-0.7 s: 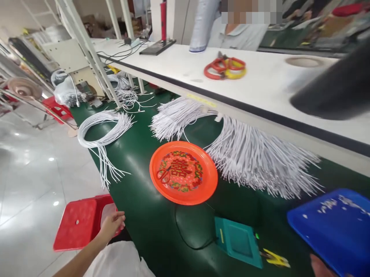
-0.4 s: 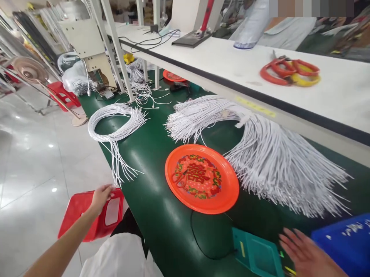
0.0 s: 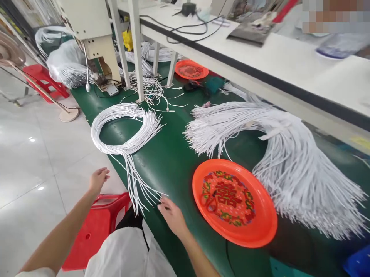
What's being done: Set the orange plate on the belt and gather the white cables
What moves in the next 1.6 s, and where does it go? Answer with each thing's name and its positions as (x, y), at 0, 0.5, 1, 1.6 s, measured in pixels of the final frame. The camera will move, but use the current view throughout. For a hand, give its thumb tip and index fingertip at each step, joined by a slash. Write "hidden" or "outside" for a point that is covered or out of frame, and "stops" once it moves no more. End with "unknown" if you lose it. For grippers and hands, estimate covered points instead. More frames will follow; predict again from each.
coiled bundle of white cables: (127, 142) (125, 139) (122, 134) (123, 131)
left hand: (108, 170)/(107, 168) (100, 151)/(101, 151) (143, 143)/(134, 130) (138, 141)/(135, 135)
right hand: (160, 204)/(160, 195) (123, 165)/(131, 158) (135, 176)/(136, 176) (142, 176)/(142, 174)

